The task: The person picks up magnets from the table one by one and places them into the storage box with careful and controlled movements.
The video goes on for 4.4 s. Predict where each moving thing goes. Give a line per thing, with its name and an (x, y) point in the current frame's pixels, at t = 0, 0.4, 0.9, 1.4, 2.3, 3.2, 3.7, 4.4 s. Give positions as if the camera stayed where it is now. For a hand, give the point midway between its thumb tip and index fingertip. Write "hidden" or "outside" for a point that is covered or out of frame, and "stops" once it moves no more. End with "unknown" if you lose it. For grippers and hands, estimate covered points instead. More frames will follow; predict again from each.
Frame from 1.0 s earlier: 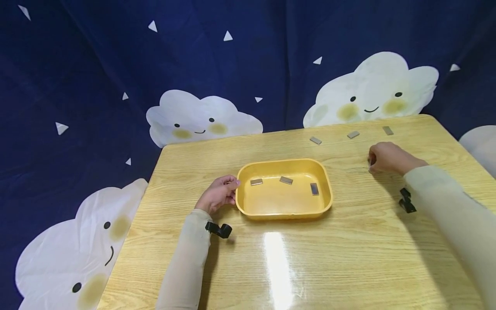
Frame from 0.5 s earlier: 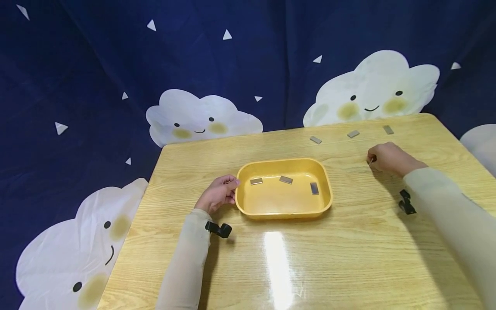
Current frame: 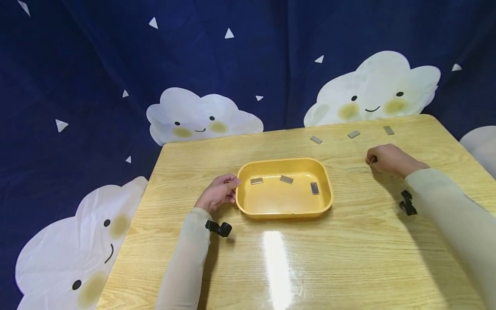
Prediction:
small rectangular silver magnet: (370, 162) (371, 162) (366, 159) (365, 161) (363, 159) (351, 150) (343, 149) (329, 149)
right hand: (371, 163) (372, 163) (369, 159) (369, 160) (362, 158) (349, 149) (341, 148) (327, 149)

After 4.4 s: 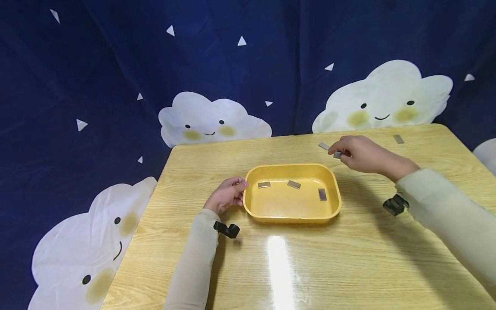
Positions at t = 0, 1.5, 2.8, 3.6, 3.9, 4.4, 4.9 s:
small rectangular silver magnet: (338, 155) (315, 160) (279, 173) (270, 189) (269, 192) (268, 195) (267, 201)
right hand: (335, 155) (316, 160) (281, 174) (272, 191) (270, 193) (270, 196) (272, 199)

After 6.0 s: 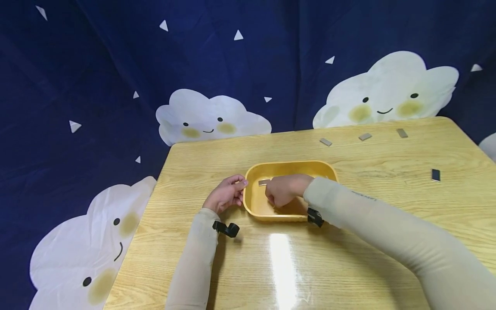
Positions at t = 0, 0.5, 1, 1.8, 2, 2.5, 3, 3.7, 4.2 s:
right hand: (281, 204) (281, 204) (283, 201) (281, 198) (282, 197) (281, 195) (290, 180) (322, 154) (350, 151)

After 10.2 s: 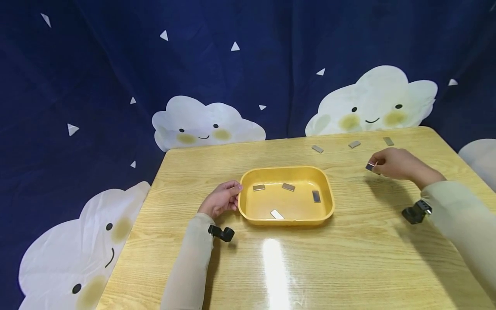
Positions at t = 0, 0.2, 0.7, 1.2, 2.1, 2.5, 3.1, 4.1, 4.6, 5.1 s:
small rectangular silver magnet: (370, 167) (364, 168) (352, 167) (341, 172) (305, 179) (301, 183) (299, 193) (298, 206) hidden hidden
right hand: (372, 168) (364, 168) (352, 169) (340, 174) (313, 179) (307, 184) (303, 195) (305, 203) stops

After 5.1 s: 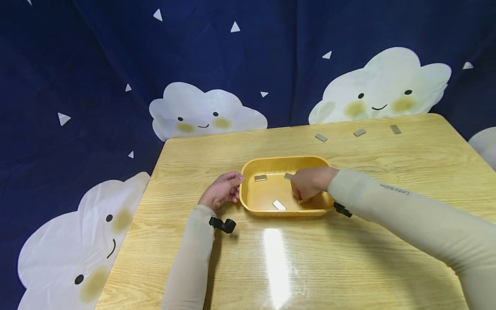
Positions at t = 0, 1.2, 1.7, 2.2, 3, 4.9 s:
right hand: (307, 199) (306, 197) (304, 172) (312, 152) (362, 140) unknown

